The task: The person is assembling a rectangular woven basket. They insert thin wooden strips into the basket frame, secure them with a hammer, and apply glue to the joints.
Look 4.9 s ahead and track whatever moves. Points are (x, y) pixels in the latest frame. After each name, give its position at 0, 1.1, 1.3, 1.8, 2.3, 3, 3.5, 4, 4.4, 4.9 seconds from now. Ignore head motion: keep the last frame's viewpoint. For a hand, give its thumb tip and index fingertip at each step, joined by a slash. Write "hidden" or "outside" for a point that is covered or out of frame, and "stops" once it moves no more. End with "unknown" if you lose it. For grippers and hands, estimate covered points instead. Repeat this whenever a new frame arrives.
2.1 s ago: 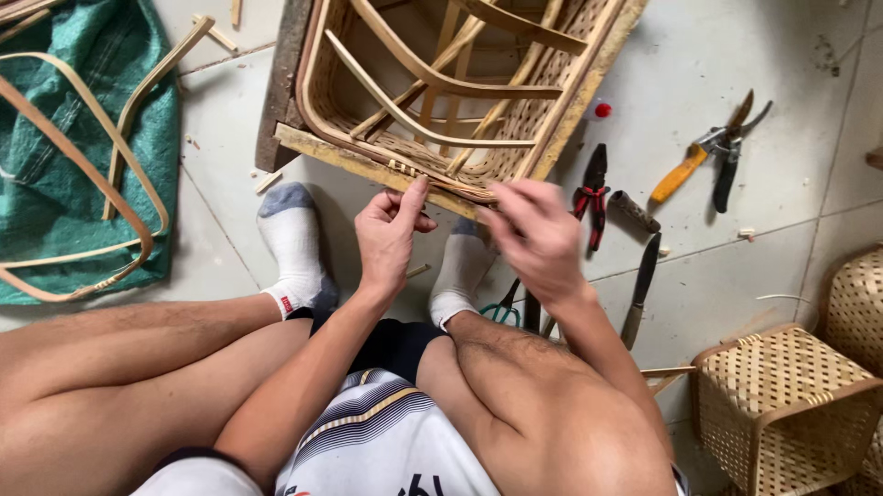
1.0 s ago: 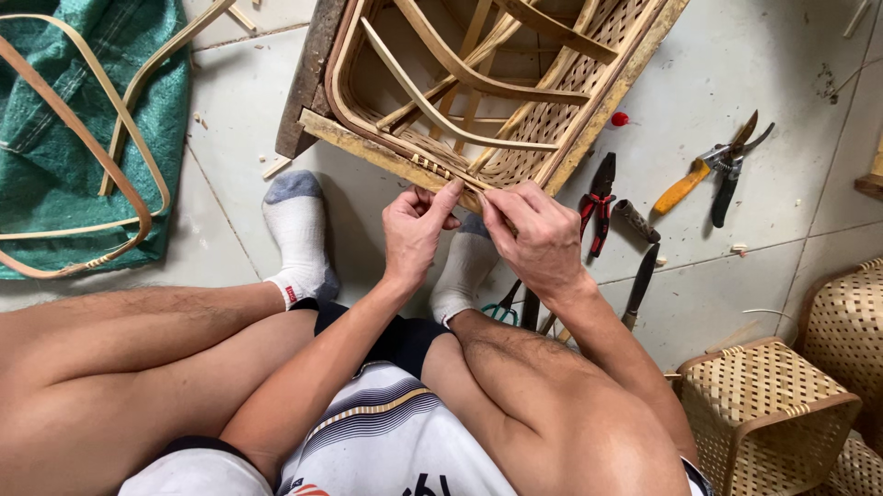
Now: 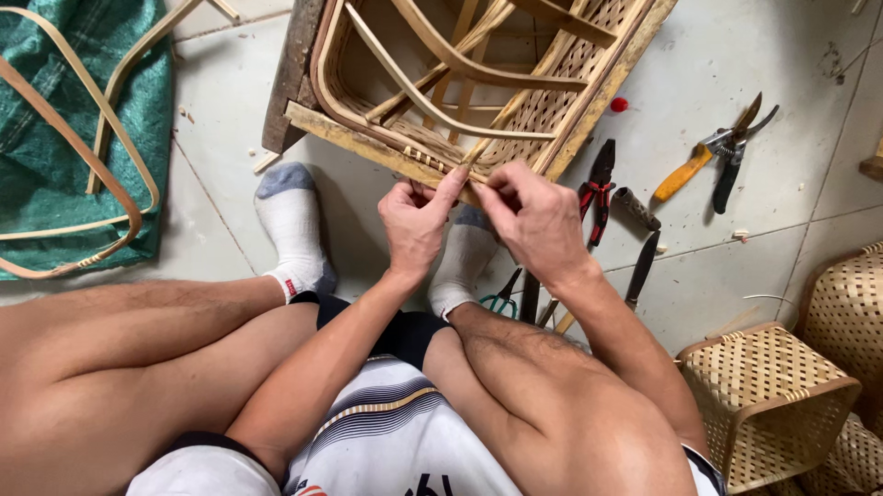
small glue bottle with red cap: (618, 106) (618, 106) (618, 106) (618, 106) (625, 134) (523, 218) (524, 212) (542, 217) (543, 220) (616, 185)
right hand: (481, 189)/(491, 188) (494, 196)/(496, 183) (495, 195)/(496, 183) (592, 160)/(595, 154) (600, 132)/(619, 117) (523, 234)/(538, 198) (526, 225)/(538, 190) (538, 230)/(555, 195) (548, 233)/(557, 200) (592, 199)/(604, 179)

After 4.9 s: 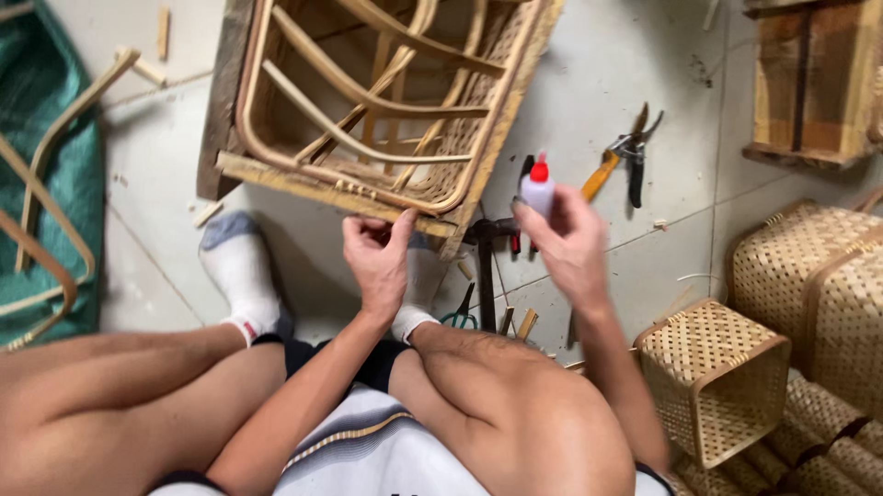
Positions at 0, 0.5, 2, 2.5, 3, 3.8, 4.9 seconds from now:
small glue bottle with red cap: (537, 193) (520, 120) outside outside outside outside outside
left hand: (406, 211)/(383, 224) (407, 210)/(396, 219) (404, 217)/(399, 225) (410, 216)/(405, 219) (410, 212)/(402, 221) (410, 211)/(404, 209) (410, 214)/(404, 208)
right hand: (520, 207)/(529, 188) (510, 131)/(501, 146) outside/(550, 20) outside outside outside outside

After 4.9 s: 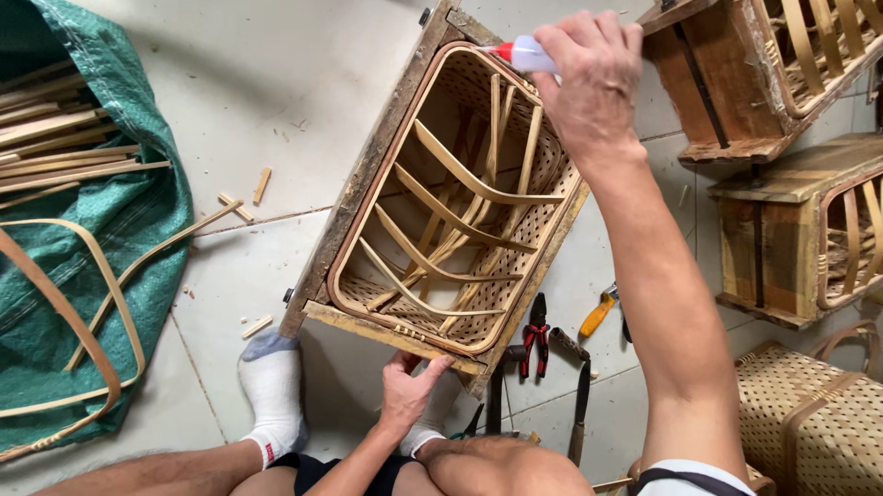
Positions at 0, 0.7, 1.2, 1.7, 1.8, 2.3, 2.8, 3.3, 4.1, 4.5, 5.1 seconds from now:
small glue bottle with red cap: (528, 55) (481, 84) (453, 104) (423, 126) (413, 140) (396, 141) (374, 196) (361, 236) (407, 299) (395, 341) (437, 360)
left hand: (446, 359)/(437, 349) (356, 324)/(363, 331) (346, 327)/(351, 328) (349, 324)/(351, 324) (349, 323)/(351, 324) (349, 321)/(351, 323) (352, 318)/(353, 320) (332, 311)/(342, 312) (327, 313)/(337, 304) (326, 316)/(335, 305) (326, 318)/(336, 313)
right hand: (538, 66)/(542, 44) (510, 75)/(491, 66) unknown

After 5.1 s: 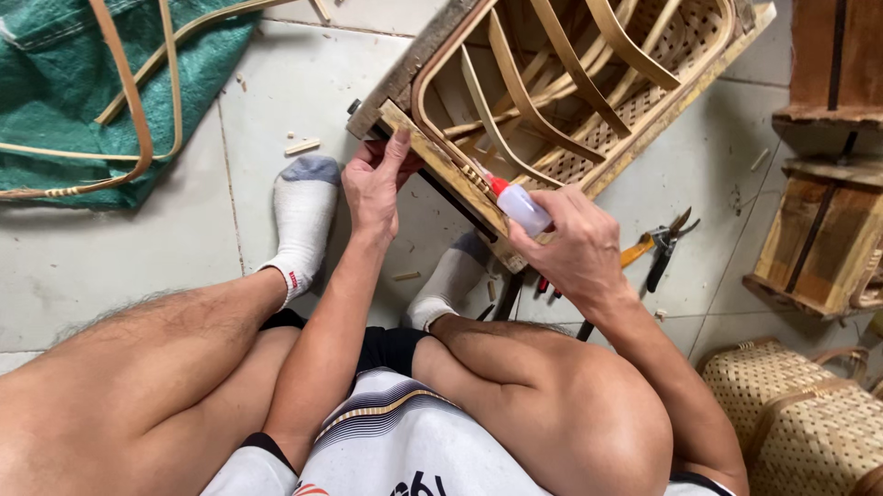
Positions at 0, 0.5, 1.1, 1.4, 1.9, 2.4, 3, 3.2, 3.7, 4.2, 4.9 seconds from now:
small glue bottle with red cap: (520, 207) (512, 208) (543, 218) (532, 227) (553, 245) (544, 239) (620, 238) (605, 229) (600, 230) (635, 227) (585, 236)
left hand: (401, 135)/(405, 142) (402, 137)/(404, 146) (408, 145)/(416, 164) (442, 170)/(443, 187) (442, 172)/(442, 186) (442, 175)/(442, 187) (486, 218)/(476, 230) (495, 226)/(483, 239) (500, 226)/(488, 238) (503, 227)/(491, 235) (512, 233)/(500, 235)
right hand: (513, 219)/(529, 199) (506, 220)/(522, 200) (536, 230)/(552, 207) (532, 244)/(546, 219) (548, 258)/(564, 238) (541, 252)/(557, 230) (612, 247)/(628, 223) (623, 239)/(625, 216) (618, 235)/(615, 218) (630, 242)/(631, 232) (591, 239)/(576, 243)

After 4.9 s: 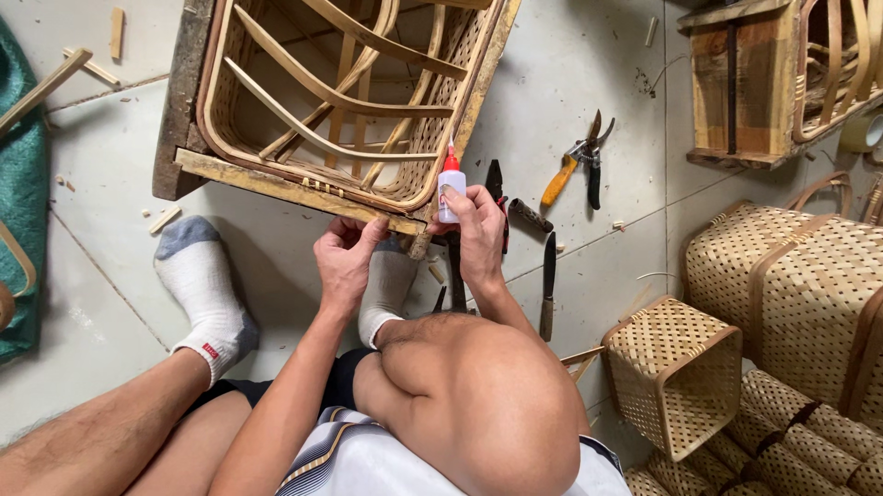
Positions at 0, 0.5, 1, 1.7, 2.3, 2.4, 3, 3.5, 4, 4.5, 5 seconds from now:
small glue bottle with red cap: (451, 190) (469, 170) (473, 139) (492, 88) (509, 36) (509, 37) outside outside outside outside outside
right hand: (454, 192)/(450, 200) (474, 172)/(465, 182) (482, 139)/(468, 149) (502, 84)/(480, 102) (521, 27)/(498, 50) (517, 31)/(496, 51) outside/(512, 3) outside outside outside outside

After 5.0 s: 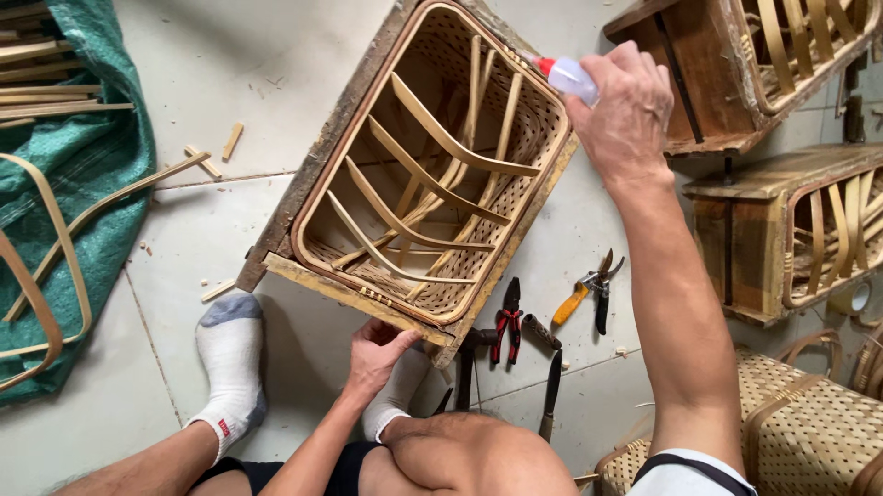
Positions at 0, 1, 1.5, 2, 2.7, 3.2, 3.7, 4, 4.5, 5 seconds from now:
small glue bottle with red cap: (568, 79) (523, 1) outside outside (417, 35) (359, 123) (341, 141) (329, 171) (328, 166) (327, 225)
left hand: (416, 330)/(409, 325) (404, 325)/(403, 323) (350, 298)/(358, 311) (355, 299)/(360, 305) (356, 294)/(358, 303) (352, 292)/(354, 299) (351, 291)/(352, 298) (353, 289)/(356, 293) (355, 288)/(357, 293) (305, 274)/(315, 278)
right hand: (570, 93)/(583, 73) (530, 24)/outside outside outside (440, 11)/(426, 11) (375, 109)/(359, 100) (357, 127)/(349, 117) (347, 153)/(328, 146) (343, 152)/(326, 143) (341, 212)/(317, 207)

